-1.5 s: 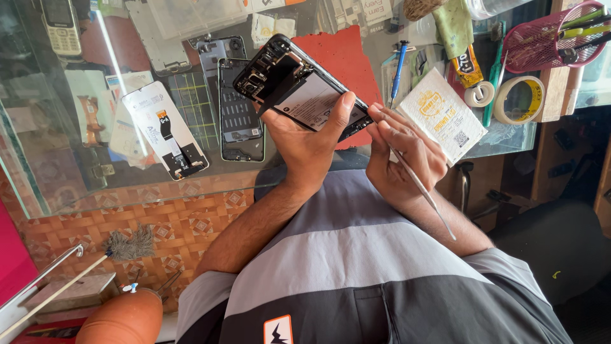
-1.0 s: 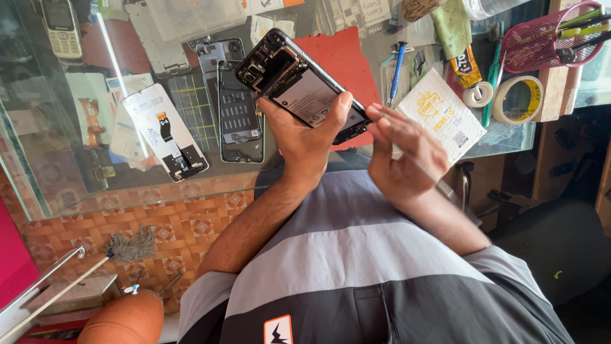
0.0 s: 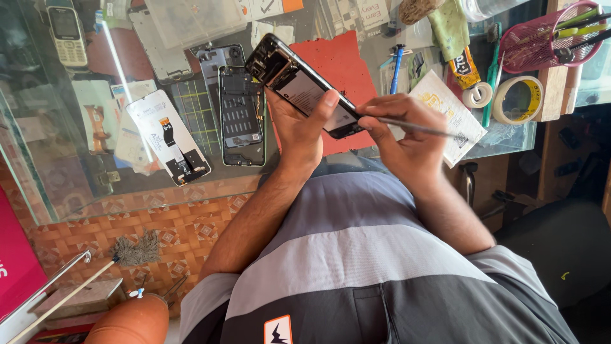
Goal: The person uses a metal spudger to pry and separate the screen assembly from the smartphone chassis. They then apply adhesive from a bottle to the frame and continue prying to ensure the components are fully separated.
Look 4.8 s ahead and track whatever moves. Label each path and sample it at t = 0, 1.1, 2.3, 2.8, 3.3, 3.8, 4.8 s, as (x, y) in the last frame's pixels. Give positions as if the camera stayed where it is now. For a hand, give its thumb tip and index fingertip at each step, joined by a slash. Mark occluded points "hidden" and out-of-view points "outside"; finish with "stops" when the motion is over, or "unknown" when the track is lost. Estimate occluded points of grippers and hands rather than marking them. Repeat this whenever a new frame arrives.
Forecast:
opened black smartphone chassis: (304, 87) (320, 97) (323, 102) (328, 101) stops
long metal spudger: (415, 126) (426, 105) (418, 92) (415, 97) (419, 108) (421, 101) (421, 99)
left hand: (333, 98)/(295, 73) (337, 100)/(325, 79) (359, 119)/(345, 101) (347, 86)/(362, 85) (335, 90)/(358, 94) (338, 89)/(356, 93) (334, 89)/(359, 89)
right hand: (367, 118)/(373, 109) (378, 97)/(378, 91) (376, 100)/(377, 93) (378, 103)/(382, 96) (375, 107)/(382, 103) (380, 101)/(380, 95) (380, 99)/(381, 94)

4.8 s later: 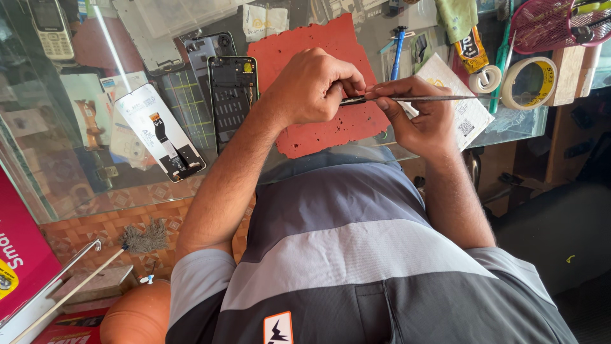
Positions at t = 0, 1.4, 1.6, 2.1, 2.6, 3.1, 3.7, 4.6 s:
opened black smartphone chassis: (327, 103) (326, 110) (325, 116) (321, 113) (328, 110) (338, 105) (329, 95) (334, 92)
long metal spudger: (425, 98) (405, 76) (405, 76) (427, 86) (404, 65) (375, 21) outside (364, 2)
crusty adhesive bottle with needle tip: (412, 1) (412, 1) (412, 1) (412, 1) (412, 1) (412, 1) outside (423, 104)
left hand: (331, 88)/(358, 87) (339, 79)/(364, 78) (335, 87)/(358, 86) (323, 116)/(338, 95) (357, 90)/(346, 82) (359, 57)/(350, 48) (352, 29)/(350, 22) (332, 41)/(345, 40)
right hand: (381, 98)/(382, 93) (377, 85)/(384, 74) (374, 89)/(381, 80) (377, 94)/(384, 88) (373, 79)/(380, 66) (386, 49)/(387, 29) outside (403, 119)/(417, 83)

